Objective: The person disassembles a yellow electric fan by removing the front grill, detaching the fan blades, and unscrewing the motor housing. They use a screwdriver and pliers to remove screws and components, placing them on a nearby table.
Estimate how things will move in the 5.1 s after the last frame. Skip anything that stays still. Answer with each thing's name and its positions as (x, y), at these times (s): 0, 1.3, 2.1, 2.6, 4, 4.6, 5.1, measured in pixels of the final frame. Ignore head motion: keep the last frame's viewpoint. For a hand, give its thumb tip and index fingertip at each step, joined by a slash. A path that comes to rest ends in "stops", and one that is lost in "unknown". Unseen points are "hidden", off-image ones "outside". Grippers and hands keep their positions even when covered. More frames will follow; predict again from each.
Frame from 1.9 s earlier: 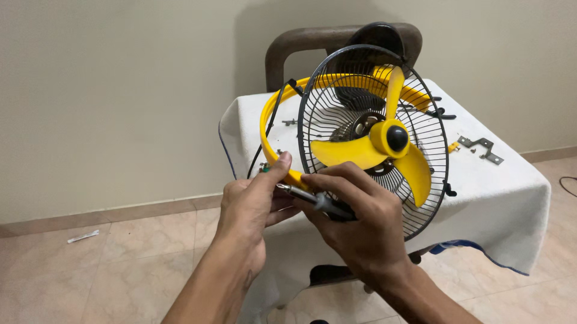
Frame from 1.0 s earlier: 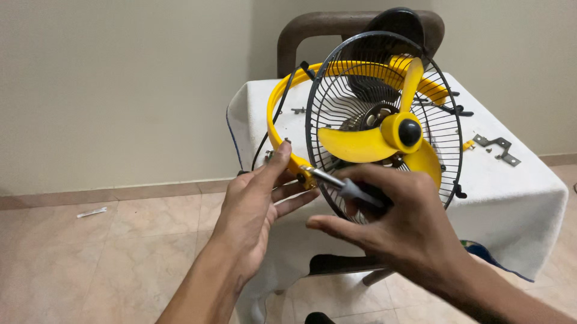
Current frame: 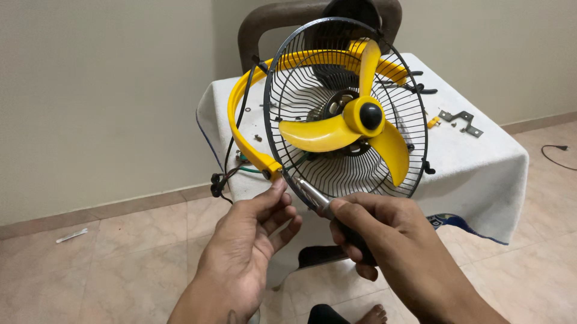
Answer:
black and grey screwdriver: (332, 214) (317, 208) (313, 209) (323, 198) (322, 200) (312, 185) (334, 173)
curved yellow fan bracket with round black base: (323, 58) (326, 56) (323, 56) (325, 54) (326, 54) (321, 52) (309, 48)
small yellow plastic clamp: (275, 173) (274, 171) (270, 168) (271, 167) (269, 161) (268, 158) (272, 91)
left hand: (278, 184)/(280, 189) (269, 181)/(275, 189) (272, 176)/(275, 188) (280, 185)/(290, 195) (267, 165)/(273, 173) (269, 169)/(261, 178) (185, 125)/(220, 163)
right hand: (339, 205)/(344, 239) (326, 199)/(323, 218) (318, 194)/(319, 206) (327, 186)/(327, 192) (329, 182)/(312, 202) (315, 179)/(316, 193) (336, 159)/(338, 171)

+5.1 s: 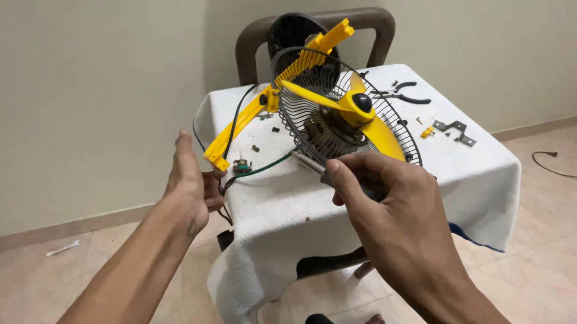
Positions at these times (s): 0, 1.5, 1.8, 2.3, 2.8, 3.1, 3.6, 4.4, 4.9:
black and grey screwdriver: (330, 176) (347, 168) (350, 175) (451, 138) (491, 114) (476, 119) (450, 66) (374, 25) outside
curved yellow fan bracket with round black base: (302, 63) (302, 63) (302, 63) (302, 63) (302, 63) (302, 63) (302, 63) (297, 40) outside
small yellow plastic clamp: (270, 99) (276, 103) (288, 98) (425, 96) (463, 119) (456, 121) (452, 124) (444, 129) (444, 129)
left hand: (182, 133)/(217, 170) (276, 117)/(279, 93) (286, 104)/(285, 95) (422, 99)/(405, 105) (467, 122)/(443, 119) (463, 122)/(448, 110) outside (219, 119)/(227, 131) (235, 85)/(226, 111)
right hand: (332, 163)/(333, 175) (341, 168)/(340, 170) (335, 175)/(336, 180) (447, 105)/(428, 123) (475, 113)/(479, 121) (469, 110)/(474, 114) (436, 66)/(438, 58) outside/(334, 13) outside

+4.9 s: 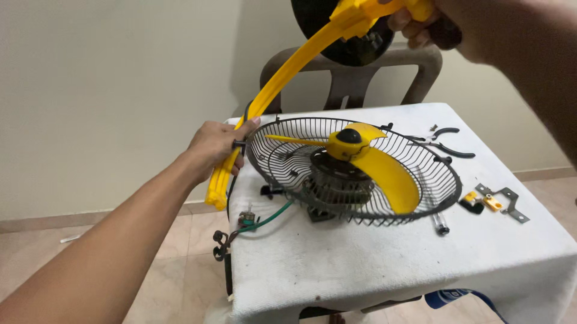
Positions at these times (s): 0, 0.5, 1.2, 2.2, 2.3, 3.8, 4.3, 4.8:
black and grey screwdriver: (442, 31) (426, 30) (410, 28) hidden hidden outside outside outside
curved yellow fan bracket with round black base: (335, 29) (341, 5) (365, 20) outside outside outside outside hidden
left hand: (256, 125)/(243, 148) (231, 146)/(224, 138) (206, 170)/(208, 164) outside outside unknown
right hand: outside/(388, 8) outside outside outside unknown

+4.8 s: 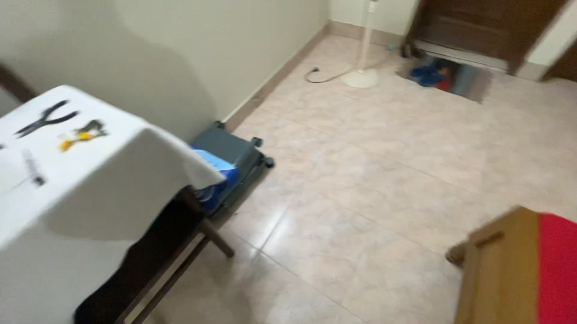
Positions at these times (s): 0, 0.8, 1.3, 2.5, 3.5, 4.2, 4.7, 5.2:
left hand: (234, 311)/(232, 314) outside outside outside outside outside outside outside
right hand: (416, 283)/(409, 288) outside outside outside outside outside outside outside

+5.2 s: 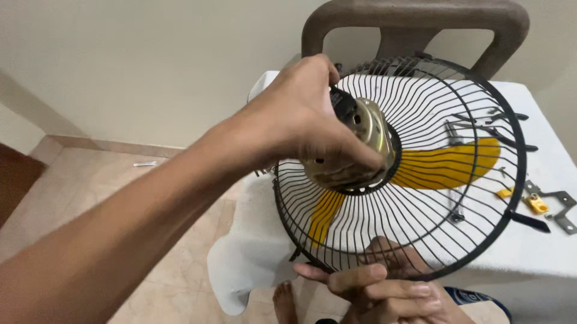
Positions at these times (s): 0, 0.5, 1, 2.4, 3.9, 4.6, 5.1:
black and grey screwdriver: (453, 137) (453, 137) (453, 137) (453, 137) (341, 42) (346, 48) (353, 24)
fan head with yellow blades, wire grill and motor: (370, 157) (364, 176) (363, 171) (348, 167) (349, 167) (349, 167) (343, 155)
left hand: (375, 168)/(332, 90) (396, 156)/(360, 110) (372, 157)/(360, 94) (349, 110)/(355, 88) (353, 111)/(338, 106) (353, 111)/(340, 106) (357, 58)/(365, 43)
right hand: (344, 241)/(298, 248) (351, 244)/(302, 252) (371, 266)/(343, 269) (452, 99)/(446, 87) (362, 30)/(373, 12) (363, 39)/(391, 17) (367, 31)/(385, 14)

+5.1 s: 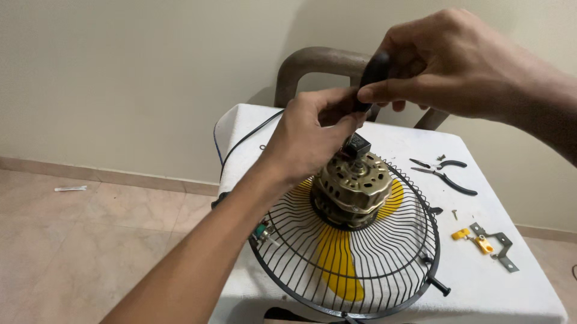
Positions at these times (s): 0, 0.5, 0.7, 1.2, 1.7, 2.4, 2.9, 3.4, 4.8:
black and grey screwdriver: (368, 90) (366, 100) (360, 99) (370, 98) (365, 99) (374, 101) (366, 103) stops
fan head with yellow blades, wire grill and motor: (347, 205) (355, 209) (356, 207) stops
left hand: (363, 116)/(366, 102) (377, 132)/(328, 91) (413, 230)/(328, 160) (389, 216)/(351, 176) (391, 217)/(351, 177) (387, 217)/(352, 169) (385, 217)/(350, 173) (384, 214)/(348, 175) (385, 219)/(353, 179)
right hand: (372, 94)/(385, 80) (363, 79)/(389, 74) (354, 70)/(382, 67) (370, 81)/(354, 66) (345, 74)/(368, 71) (352, 84)/(397, 85) (349, 81)/(397, 80) (339, 89)/(398, 81) (382, 89)/(369, 73)

